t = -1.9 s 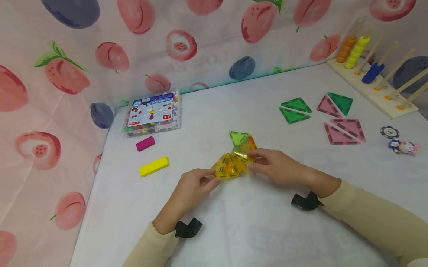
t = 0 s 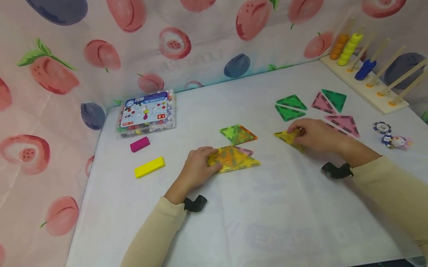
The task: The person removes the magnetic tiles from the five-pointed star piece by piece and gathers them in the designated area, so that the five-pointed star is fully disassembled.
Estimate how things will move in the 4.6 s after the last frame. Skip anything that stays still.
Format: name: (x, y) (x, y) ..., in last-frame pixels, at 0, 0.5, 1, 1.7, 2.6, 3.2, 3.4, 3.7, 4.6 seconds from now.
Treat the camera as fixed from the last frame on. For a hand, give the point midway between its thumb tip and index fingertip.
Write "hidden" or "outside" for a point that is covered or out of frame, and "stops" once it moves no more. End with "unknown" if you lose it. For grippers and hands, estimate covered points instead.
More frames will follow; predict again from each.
yellow right-triangle magnetic tile: (290, 138) (298, 129) (302, 129) stops
yellow right-triangle magnetic tile: (243, 162) (244, 161) (242, 160) (268, 153) (280, 156) (254, 157) (254, 157) (273, 152) (291, 139)
small pink triangle magnetic tile: (245, 152) (245, 152) hidden hidden (263, 153) (239, 154) (240, 154) (241, 153) (236, 153)
right hand: (291, 137) (287, 134) (248, 162) (274, 157) (281, 155) (254, 159) (255, 158) (272, 153) (263, 153)

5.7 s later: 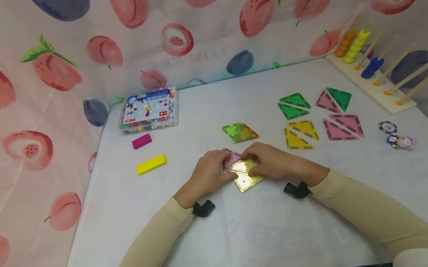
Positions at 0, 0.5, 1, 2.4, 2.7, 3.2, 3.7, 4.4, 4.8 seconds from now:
yellow right-triangle magnetic tile: (243, 167) (254, 157) (271, 119) (269, 102) stops
yellow right-triangle magnetic tile: (244, 182) (247, 182) (247, 182) (245, 182) (248, 182) (247, 180) (245, 179) (270, 124) (269, 122)
small pink triangle magnetic tile: (231, 157) (232, 159) (232, 159) (227, 163) (224, 168) stops
left hand: (235, 165) (236, 164) (236, 164) (229, 173) (225, 177) (230, 166) (233, 163) stops
right hand: (246, 166) (256, 157) (273, 114) (259, 170) (251, 181) (251, 173) (254, 173) (279, 122) (277, 110)

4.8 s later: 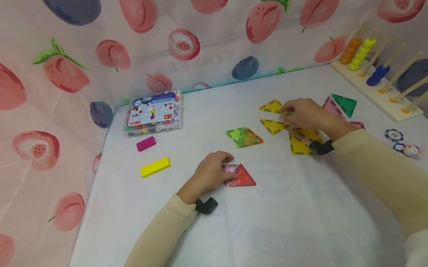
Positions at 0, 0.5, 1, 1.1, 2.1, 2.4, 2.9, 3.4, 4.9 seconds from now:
yellow right-triangle magnetic tile: (274, 126) (274, 126) (274, 126) (274, 126) (274, 126) (270, 125) (264, 123) stops
dark green right-triangle magnetic tile: (300, 105) (300, 105) (300, 105) (300, 105) (300, 105) (300, 105) (290, 108) (294, 107) (299, 101)
left hand: (236, 167) (236, 167) (236, 168) (236, 168) (236, 167) (236, 167) (236, 168) (236, 167) (227, 162)
right hand: (281, 115) (282, 109) (281, 108) (281, 109) (278, 118) (276, 124) (286, 111) (295, 109) (267, 142)

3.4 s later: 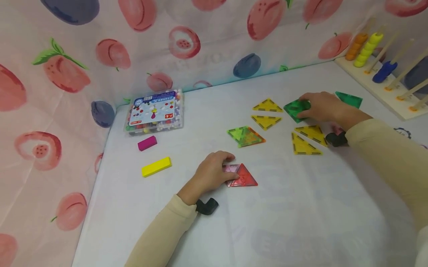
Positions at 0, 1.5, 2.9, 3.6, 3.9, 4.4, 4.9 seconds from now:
orange triangle magnetic tile: (253, 137) (253, 137) (255, 142) (264, 145) (272, 139) stops
light green triangle magnetic tile: (246, 137) (246, 137) (215, 139) stops
light green triangle magnetic tile: (237, 133) (237, 133) (237, 133) (237, 131) (239, 126) stops
dark green right-triangle magnetic tile: (296, 106) (302, 100) stops
left hand: (238, 167) (228, 163) (221, 137) (239, 133) (240, 127) (228, 163) unknown
right hand: (298, 108) (269, 142) (262, 149) (271, 153) (276, 149) (253, 170) unknown

